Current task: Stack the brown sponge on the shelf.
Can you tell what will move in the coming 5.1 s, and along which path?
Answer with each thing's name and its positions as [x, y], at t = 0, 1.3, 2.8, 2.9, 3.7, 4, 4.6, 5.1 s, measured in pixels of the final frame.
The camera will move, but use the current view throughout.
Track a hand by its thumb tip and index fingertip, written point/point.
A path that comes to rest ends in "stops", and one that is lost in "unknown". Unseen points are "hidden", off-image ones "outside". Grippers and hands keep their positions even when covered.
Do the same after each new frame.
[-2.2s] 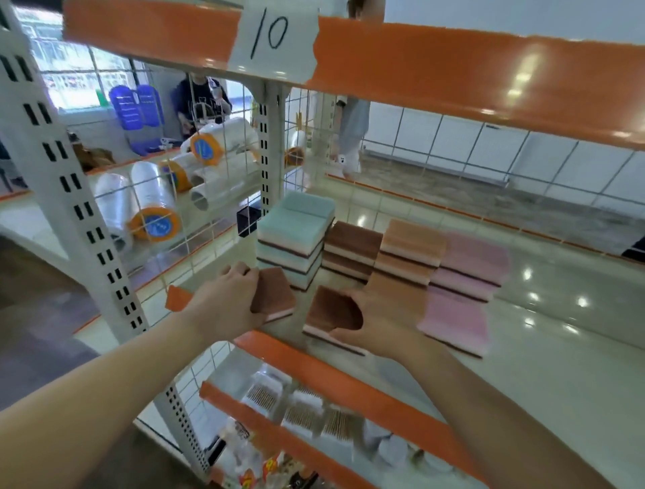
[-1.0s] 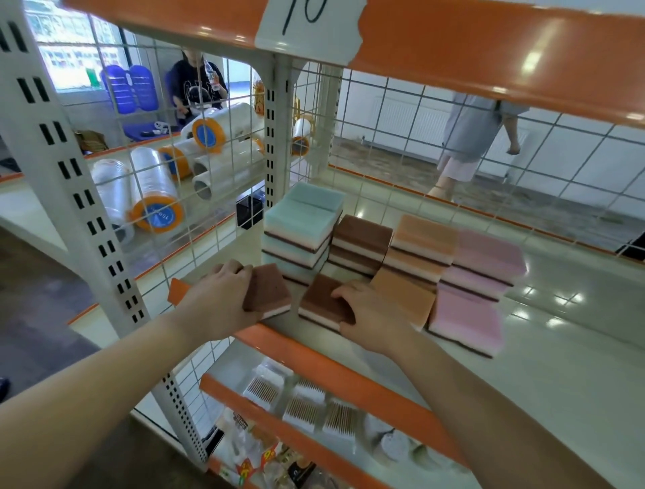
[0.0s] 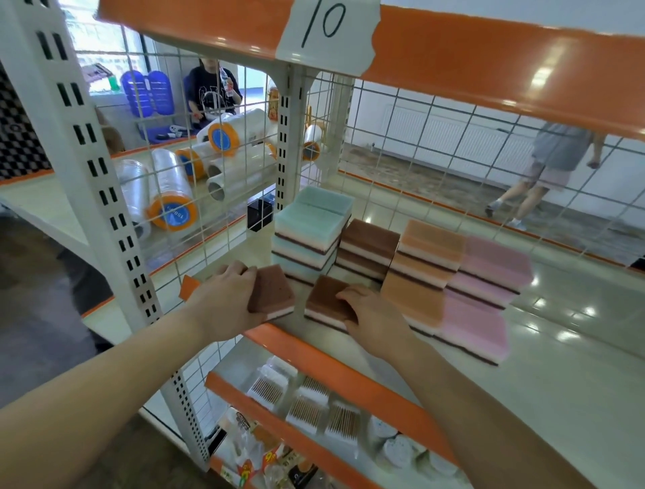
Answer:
brown sponge: [334, 303] [349, 276] stops
brown sponge: [268, 292] [283, 287] [357, 261] [364, 249] [390, 202] [381, 200] [384, 215] [380, 223]
left hand: [275, 310]/[263, 273] [288, 302]/[282, 265] [328, 277]/[322, 221] [316, 259]/[309, 212] [327, 220]/[327, 195] [338, 214]/[333, 196] [334, 222]/[333, 203] [335, 223]/[333, 202]
right hand: [346, 314]/[333, 287] [355, 292]/[349, 270] [371, 286]/[376, 231] [378, 273]/[382, 222] [398, 222]/[408, 195] [387, 215]/[395, 195] [389, 227]/[394, 204] [386, 235]/[388, 217]

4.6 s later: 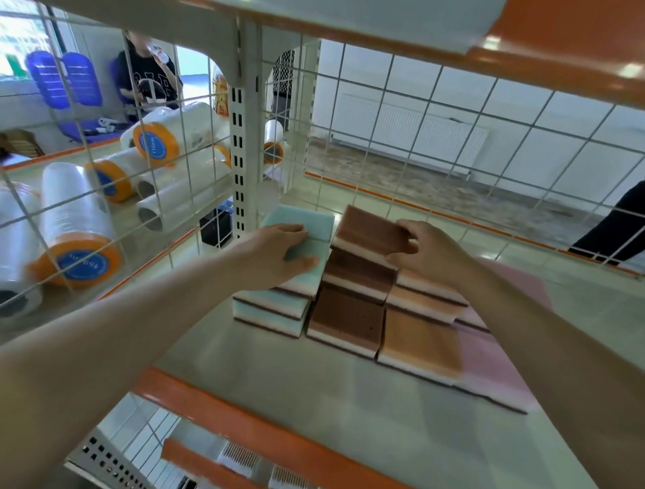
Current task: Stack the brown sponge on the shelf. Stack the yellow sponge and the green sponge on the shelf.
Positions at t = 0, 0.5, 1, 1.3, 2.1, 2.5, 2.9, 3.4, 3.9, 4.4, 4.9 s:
left hand: [317, 256]/[311, 226] [317, 257]/[310, 226] [304, 249]/[294, 222] [291, 269]/[282, 228] [272, 279]/[274, 230] [277, 288]/[281, 237] [321, 291]/[333, 260] [430, 349]/[441, 313] [592, 477]/[587, 432] outside outside
right hand: [383, 255]/[385, 223] [379, 264]/[378, 239] [363, 257]/[359, 220] [339, 269]/[332, 233] [317, 300]/[309, 251] [317, 302]/[313, 250] [364, 319]/[360, 274] [498, 394]/[480, 355] outside outside outside

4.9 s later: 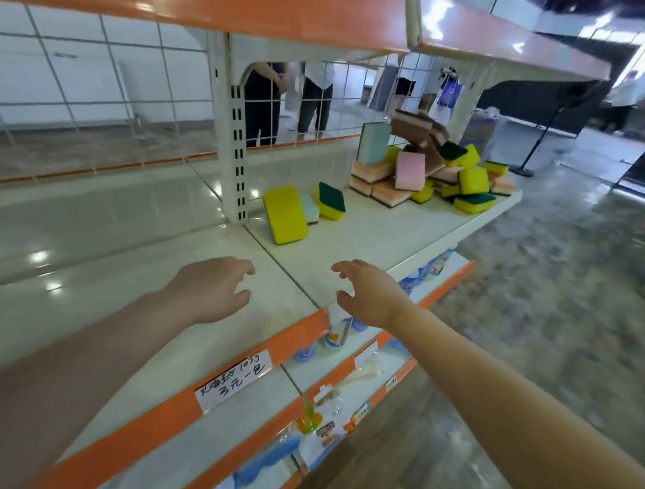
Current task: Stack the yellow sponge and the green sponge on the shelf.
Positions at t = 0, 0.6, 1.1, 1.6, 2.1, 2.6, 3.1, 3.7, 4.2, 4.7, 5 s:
yellow sponge with green scouring pad: [285, 214] [285, 214] [285, 214] [286, 214] [284, 212] [283, 210] [289, 219] [287, 239] [276, 254] [230, 291] [169, 324]
yellow sponge with green scouring pad: [330, 201] [330, 201] [330, 201] [330, 201] [329, 202] [333, 206] [340, 213] [344, 219] [340, 230] [303, 253] [256, 276]
left hand: [254, 280]/[258, 259] [286, 220]/[285, 195] [311, 214]/[286, 180] [305, 218]/[269, 182] [302, 223]/[265, 183] [300, 226]/[261, 183] [305, 235]/[267, 195] [304, 249]/[266, 220] [295, 264]/[256, 241] [249, 303]/[203, 274] [188, 341]/[132, 313]
right hand: [334, 286]/[329, 258] [357, 236]/[355, 216] [364, 219]/[357, 200] [341, 212]/[334, 186] [327, 219]/[316, 196] [331, 221]/[336, 210] [344, 226]/[340, 205] [348, 233]/[345, 209] [346, 245]/[341, 217] [312, 269]/[302, 238] [269, 293]/[254, 256]

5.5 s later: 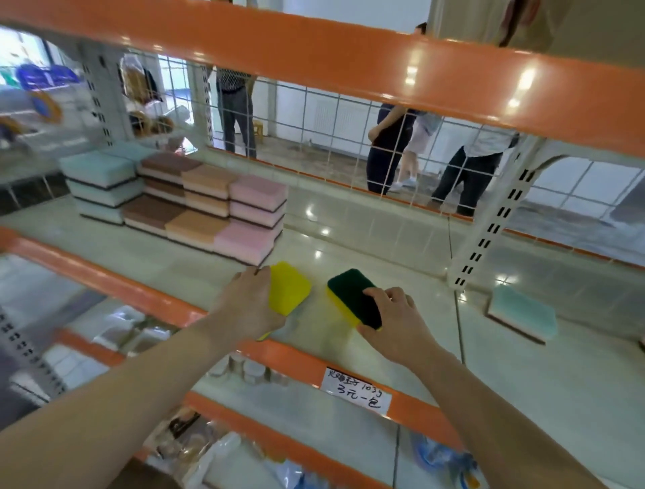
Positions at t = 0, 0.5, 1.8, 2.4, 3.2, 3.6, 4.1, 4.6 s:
yellow sponge with green scouring pad: [283, 293] [246, 288] [243, 260] [255, 258] [281, 239] [277, 229] [273, 224] [272, 223]
yellow sponge with green scouring pad: [355, 298] [320, 292] [323, 267] [334, 261] stops
left hand: [279, 314]/[270, 273] [245, 312]/[236, 275] [274, 291]/[281, 250] [261, 254]/[260, 233] [256, 262]/[262, 237] [253, 261]/[260, 239] stops
right hand: [357, 320]/[363, 283] [326, 313]/[327, 279] [313, 284]/[317, 258] [293, 288]/[295, 267] [305, 273]/[315, 259] [300, 264]/[309, 250] [294, 260]/[306, 247] [296, 258]/[307, 242]

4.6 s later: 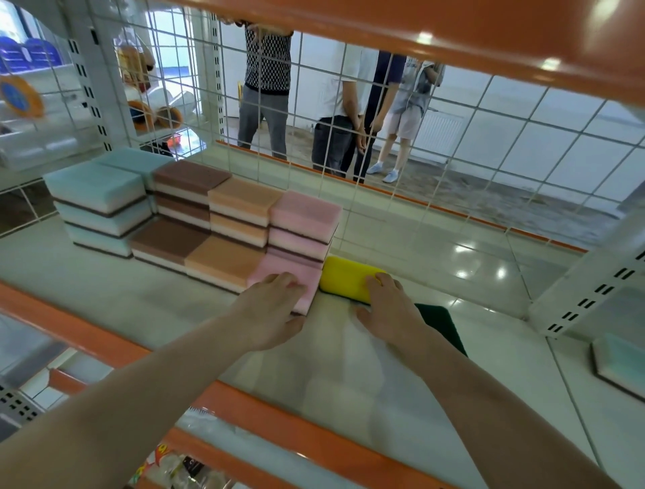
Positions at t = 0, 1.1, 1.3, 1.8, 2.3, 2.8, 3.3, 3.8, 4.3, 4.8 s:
yellow sponge with green scouring pad: [438, 330] [437, 345] [433, 343] [387, 343] [367, 344] [363, 325] [373, 329] [384, 304] [375, 271] [355, 266]
left hand: [306, 310]/[308, 282] [355, 356]/[362, 321] [355, 358]/[364, 314] [350, 348]/[369, 289] [343, 333]/[349, 298] [352, 318]/[342, 287] [360, 318]/[346, 293] [319, 308]/[317, 273] [314, 311]/[315, 271] [312, 307]/[312, 277]
right hand: [356, 303]/[366, 279] [420, 360]/[446, 337] [423, 357]/[446, 326] [387, 370]/[394, 310] [378, 373]/[381, 308] [373, 363]/[379, 286] [389, 352]/[390, 291] [393, 331]/[404, 272] [380, 293]/[397, 248] [362, 281]/[374, 246]

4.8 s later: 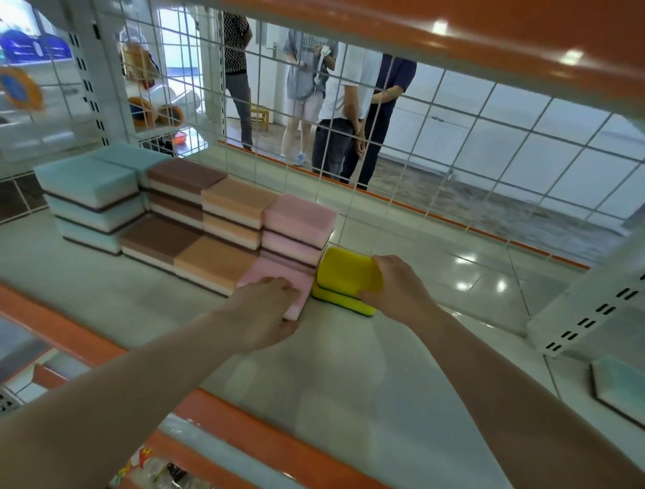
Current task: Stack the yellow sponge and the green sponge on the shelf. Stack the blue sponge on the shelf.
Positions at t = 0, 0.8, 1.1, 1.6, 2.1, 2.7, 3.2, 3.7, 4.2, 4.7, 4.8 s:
left hand: [302, 314]/[304, 283] [302, 311]/[303, 282] [299, 310]/[307, 275] [317, 341]/[329, 301] [376, 396]/[391, 364] [523, 480]/[540, 440] outside outside outside outside outside
right hand: [356, 290]/[370, 253] [351, 286]/[365, 260] [351, 291]/[367, 253] [391, 324]/[394, 299] [472, 413]/[472, 387] outside outside outside outside outside outside

